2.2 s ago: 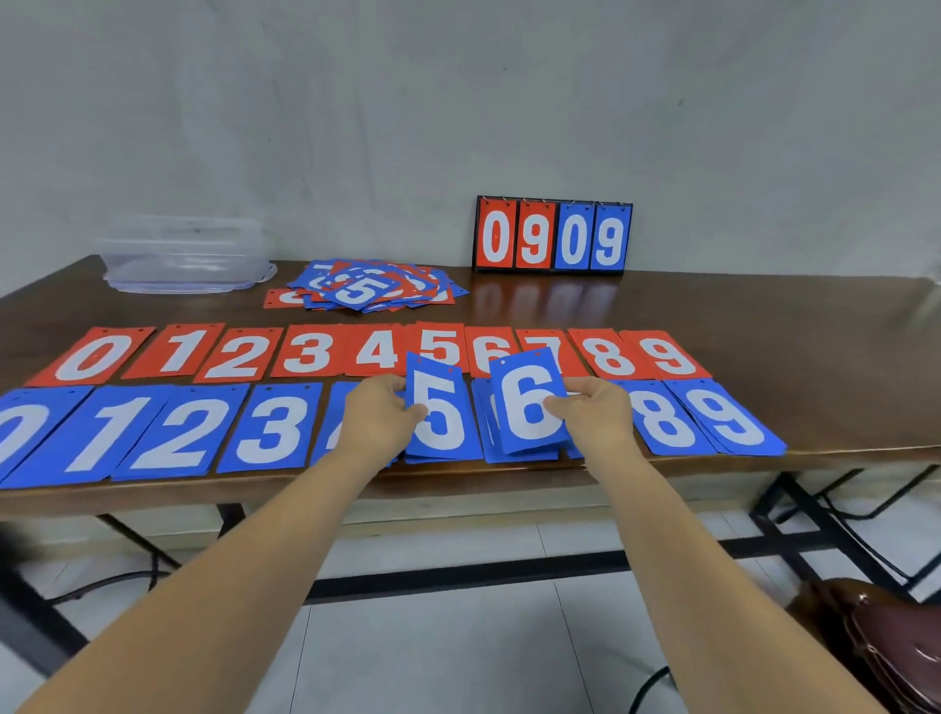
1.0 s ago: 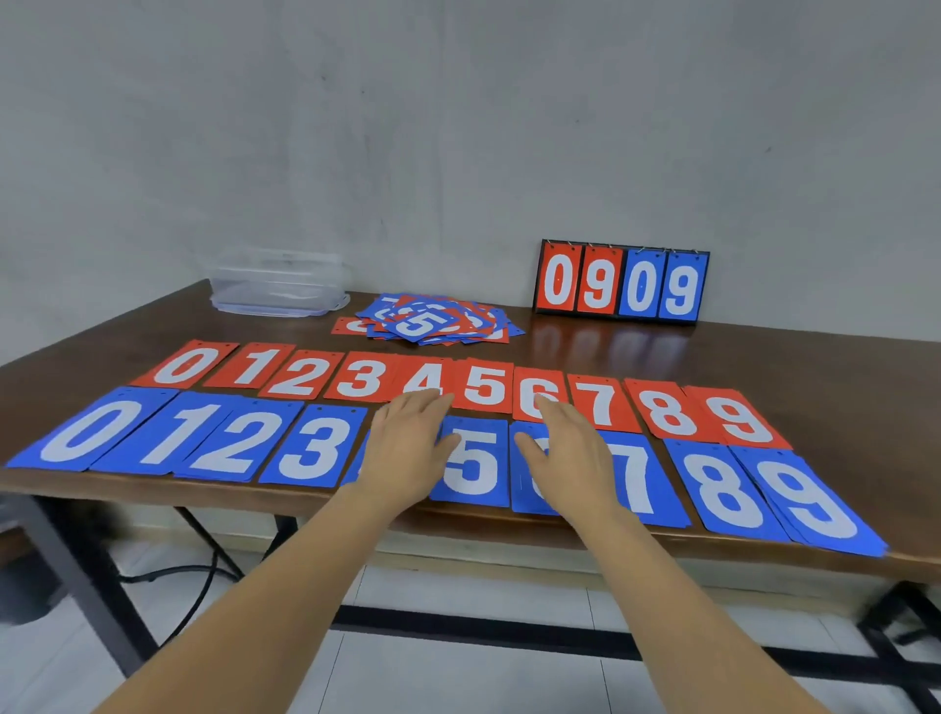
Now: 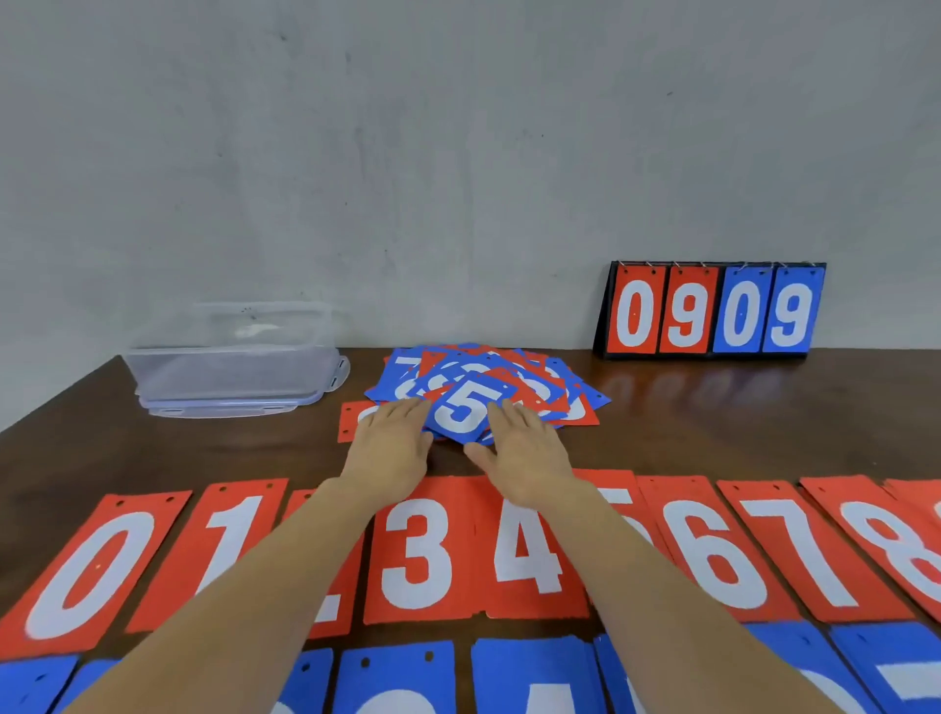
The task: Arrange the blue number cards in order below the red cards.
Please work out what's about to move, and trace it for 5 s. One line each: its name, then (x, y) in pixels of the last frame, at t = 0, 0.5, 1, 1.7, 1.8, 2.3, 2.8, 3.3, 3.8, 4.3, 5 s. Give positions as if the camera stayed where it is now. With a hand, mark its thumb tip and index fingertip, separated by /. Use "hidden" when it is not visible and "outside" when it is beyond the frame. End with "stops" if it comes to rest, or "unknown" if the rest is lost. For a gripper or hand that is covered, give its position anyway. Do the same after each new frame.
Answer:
red number 4 card: hidden (472, 401) (480, 415) (458, 401) (453, 398) (483, 469) (511, 533) (517, 544) (529, 550) stops
blue number 5 card: (468, 406) (537, 411) (549, 414) (551, 411) (553, 406) (594, 380) (636, 417) (647, 579) (646, 680) stops
left hand: (429, 427)/(427, 393) (434, 434)/(444, 405) (468, 408)/(454, 387) (440, 393)/(427, 373) (430, 390)/(424, 377) (465, 483)/(464, 465) (499, 541)/(461, 486) (500, 545)/(459, 497) (508, 601)/(461, 531) (516, 611)/(474, 517) (465, 433)/(445, 397)
right hand: (467, 439)/(490, 396) (535, 441)/(536, 413) (551, 415)/(590, 390) (541, 428)/(570, 398) (554, 427)/(577, 389) (619, 399)/(625, 391) (677, 437)/(688, 424) (740, 647)/(746, 599) outside/(766, 695) (700, 683)/(731, 583) (546, 431)/(559, 404)

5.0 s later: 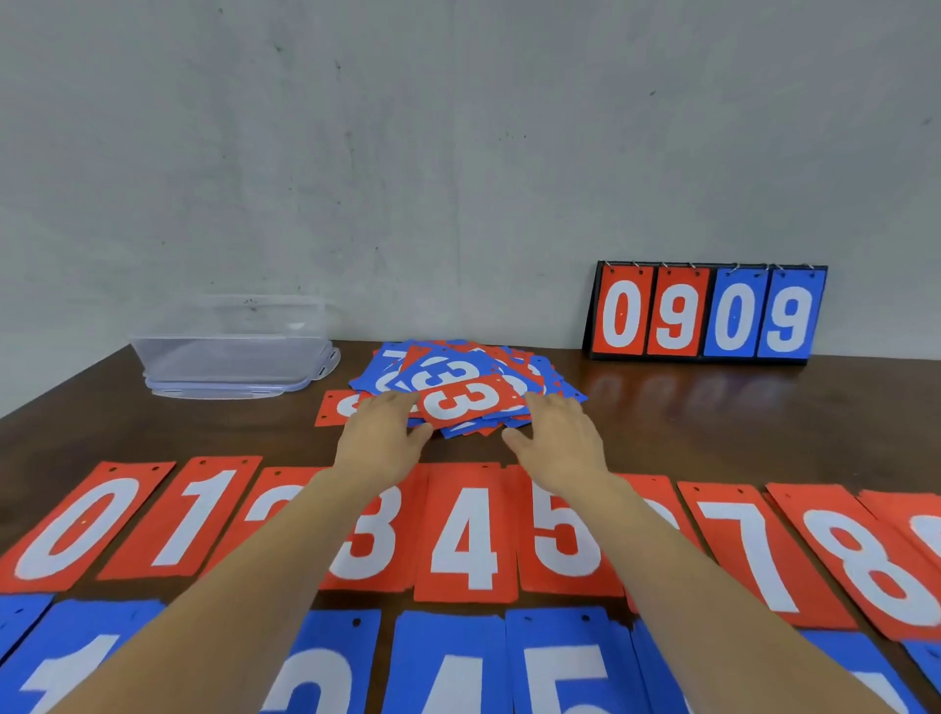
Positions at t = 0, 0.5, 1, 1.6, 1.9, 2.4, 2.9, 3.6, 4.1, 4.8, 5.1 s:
blue number 3 card: (445, 374) (443, 380) (443, 402) (434, 394) (420, 380) (394, 386) (314, 472) (305, 631) (323, 675) (340, 678) (340, 678)
red number 3 card: (463, 399) (492, 400) (522, 401) (520, 396) (524, 380) (501, 359) (402, 466) (366, 526) stops
left hand: (429, 422)/(415, 387) (426, 413)/(426, 397) (449, 397)/(407, 381) (418, 387)/(402, 366) (399, 381)/(391, 375) (371, 397)/(363, 399) (247, 512)/(245, 504) (220, 698)/(200, 689) outside/(227, 654) (350, 483)/(336, 426) (382, 424)/(381, 383)
right hand: (506, 423)/(525, 398) (503, 418)/(503, 396) (513, 402)/(555, 371) (512, 408)/(547, 372) (546, 387)/(550, 378) (528, 366)/(527, 364) (422, 472)/(434, 468) (394, 519)/(421, 505) (410, 523)/(431, 492) (459, 458)/(481, 418) (451, 419)/(467, 389)

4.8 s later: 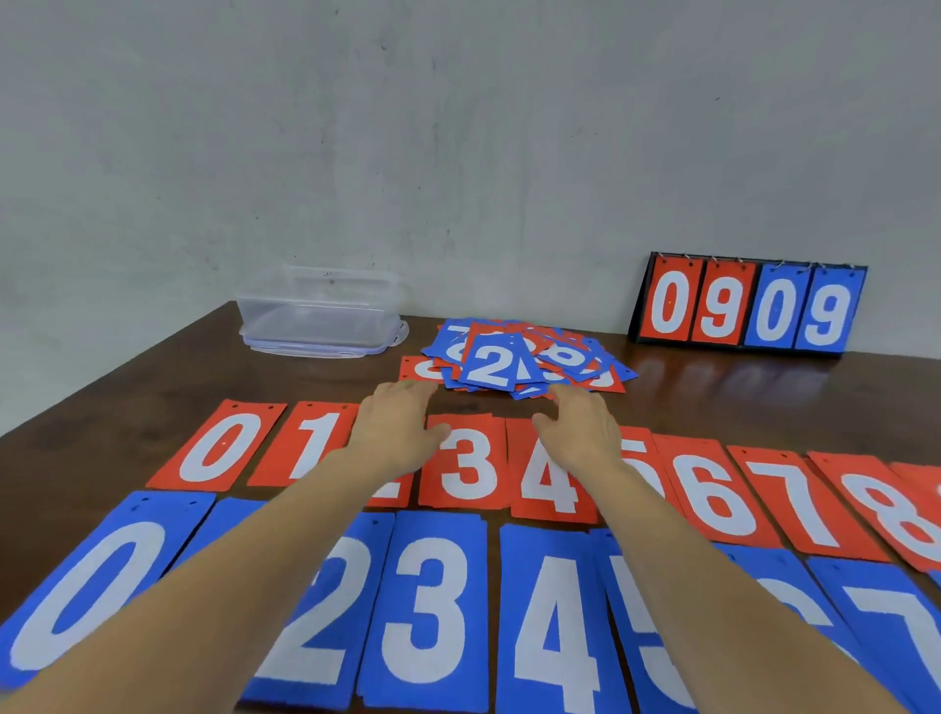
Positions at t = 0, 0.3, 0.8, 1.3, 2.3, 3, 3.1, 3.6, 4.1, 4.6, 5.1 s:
blue number 2 card: (491, 364) (491, 364) (476, 370) (472, 374) (456, 330) (463, 354) (441, 375) (386, 487) (362, 565) (353, 579) (353, 579)
blue number 1 card: hidden (521, 361) (531, 364) (536, 372) (510, 333) (416, 361) (384, 363) (263, 477) (243, 566) (256, 585) (256, 585)
left hand: (450, 422)/(433, 376) (466, 381)/(462, 347) (471, 387)/(473, 372) (490, 379)/(440, 361) (444, 339)/(448, 340) (389, 365)/(389, 371) (354, 370)/(355, 373) (210, 477)/(211, 484) (188, 565)/(162, 551) (246, 533)/(247, 463) (409, 426)/(405, 382)
right hand: (537, 410)/(554, 379) (523, 381)/(535, 358) (541, 388)/(552, 402) (521, 374)/(569, 361) (534, 331)/(533, 337) (461, 357)/(461, 353) (442, 370)/(449, 352) (379, 490)/(403, 464) (358, 574)/(390, 528) (341, 558)/(389, 497) (461, 446)/(503, 401)

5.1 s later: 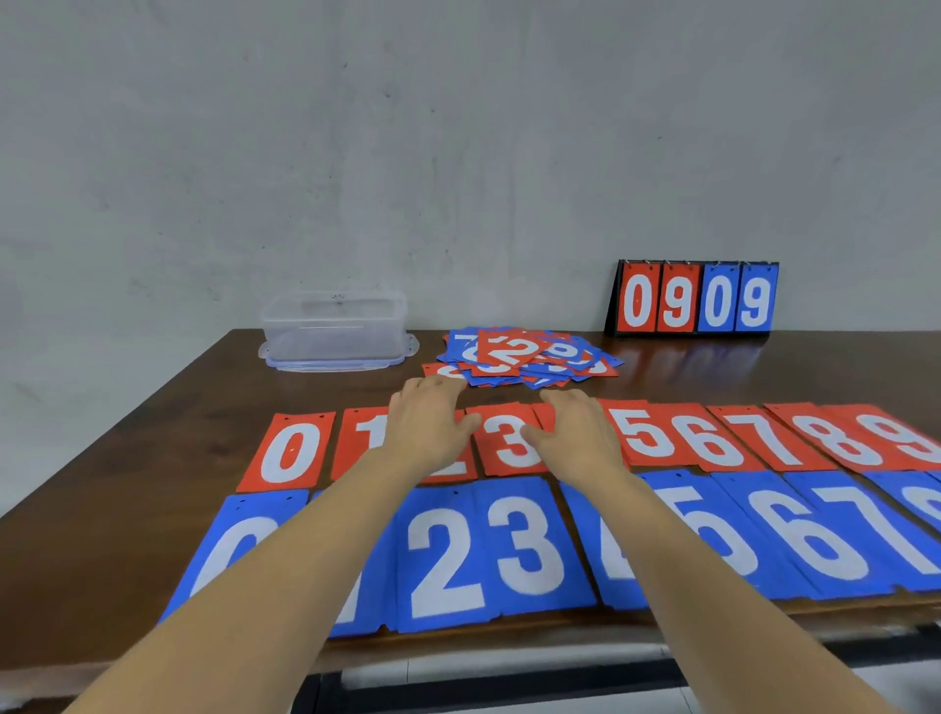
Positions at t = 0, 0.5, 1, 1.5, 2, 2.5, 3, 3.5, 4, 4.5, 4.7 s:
red number 1 card: (493, 343) (493, 343) (496, 350) (492, 368) (490, 371) (488, 343) (444, 329) (344, 376) (371, 431) (374, 445) (376, 436)
red number 2 card: (513, 350) (513, 350) (534, 356) (557, 369) (554, 371) (569, 357) (558, 331) (480, 380) (439, 433) (439, 444) (452, 447)
left hand: (478, 409)/(462, 375) (501, 371)/(489, 341) (495, 371)/(486, 354) (505, 365)/(477, 344) (511, 374)/(476, 353) (481, 351)/(460, 326) (433, 328)/(429, 329) (327, 384)/(327, 385) (355, 433)/(345, 437) (371, 433)/(349, 406) (401, 421)/(380, 386)
right hand: (522, 420)/(545, 382) (544, 376)/(552, 357) (534, 371)/(529, 359) (559, 359)/(571, 337) (551, 374)/(570, 353) (583, 354)/(589, 342) (571, 338)/(564, 326) (490, 384)/(498, 371) (452, 420)/(465, 407) (450, 427)/(467, 400) (473, 420)/(494, 383)

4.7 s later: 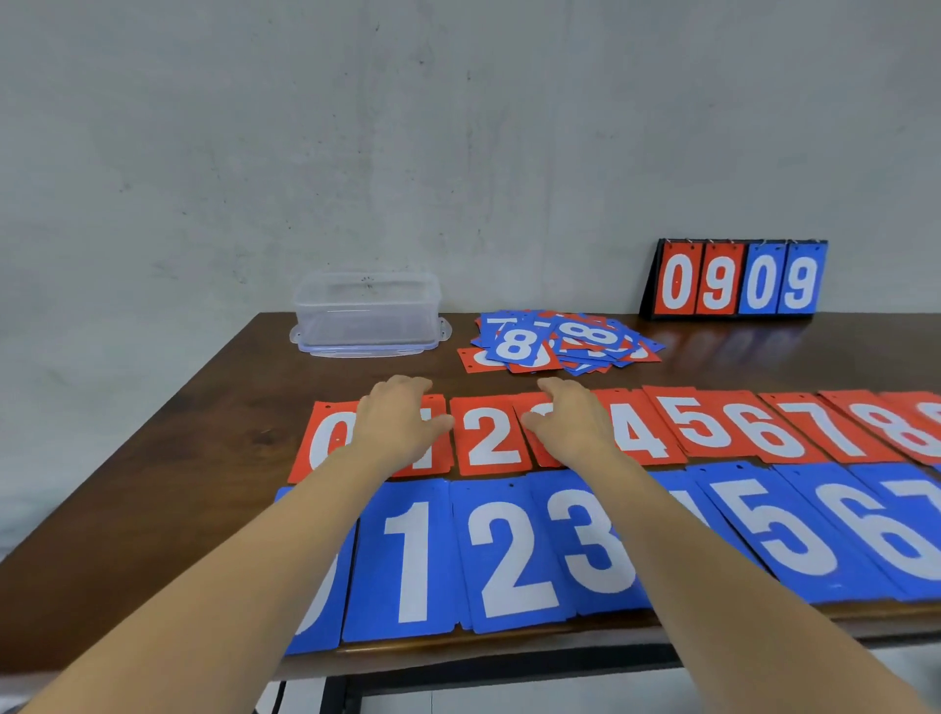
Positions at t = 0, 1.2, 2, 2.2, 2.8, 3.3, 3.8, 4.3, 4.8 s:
blue number 8 card: (516, 343) (525, 349) (507, 360) (506, 354) (597, 331) (627, 335) (624, 343) (673, 339) (747, 328)
blue number 8 card: (588, 333) (627, 335) (627, 341) (631, 345) (643, 320) hidden hidden hidden hidden
red number 9 card: hidden hidden (546, 362) (546, 362) (546, 362) (526, 355) (521, 348) (546, 321) (664, 324)
left hand: (451, 411)/(426, 374) (546, 358)/(535, 356) (533, 360)/(490, 348) (503, 341)/(491, 337) (591, 327)/(582, 333) (529, 344)/(496, 328) (538, 359)/(502, 335) (544, 330)/(523, 297) (657, 326)/(643, 320)
right hand: (524, 410)/(543, 370) (622, 353)/(633, 362) (615, 350)/(648, 332) (646, 338)/(650, 334) (636, 311)/(639, 313) (641, 317)/(644, 318) (636, 324)/(643, 325) (689, 321)/(699, 323) (777, 316)/(782, 318)

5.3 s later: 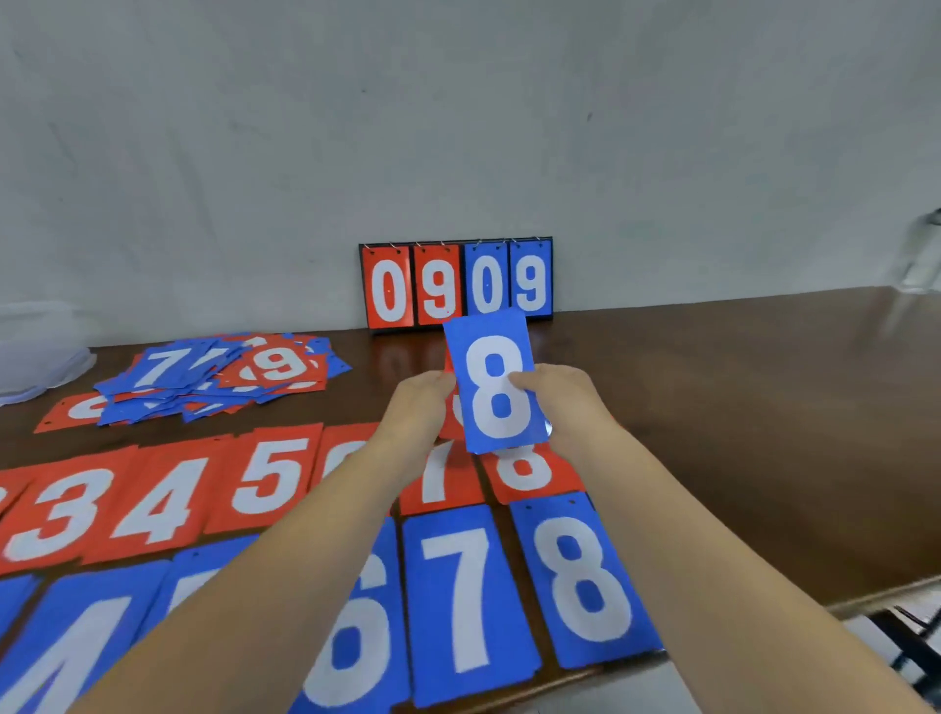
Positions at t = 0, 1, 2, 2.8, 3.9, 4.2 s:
blue number 8 card: (496, 383) (502, 454) (546, 555) (546, 555) hidden hidden
red number 9 card: (453, 400) (607, 415) (602, 447) (601, 448) hidden hidden
blue number 7 card: (159, 367) (159, 367) (159, 367) (159, 367) (203, 395) (218, 403)
red number 9 card: (278, 364) (278, 364) (278, 364) (278, 364) (313, 378) (321, 381)
left hand: (465, 373)/(475, 389) (505, 440)/(502, 433) (571, 532)/(528, 466) (299, 421)/(261, 372) (168, 400)/(171, 411) (194, 400)/(150, 383)
right hand: (504, 377)/(507, 380) (629, 408)/(636, 382) (604, 431)/(606, 397) (395, 391)/(406, 349) (289, 383)/(308, 392) (286, 385)/(325, 354)

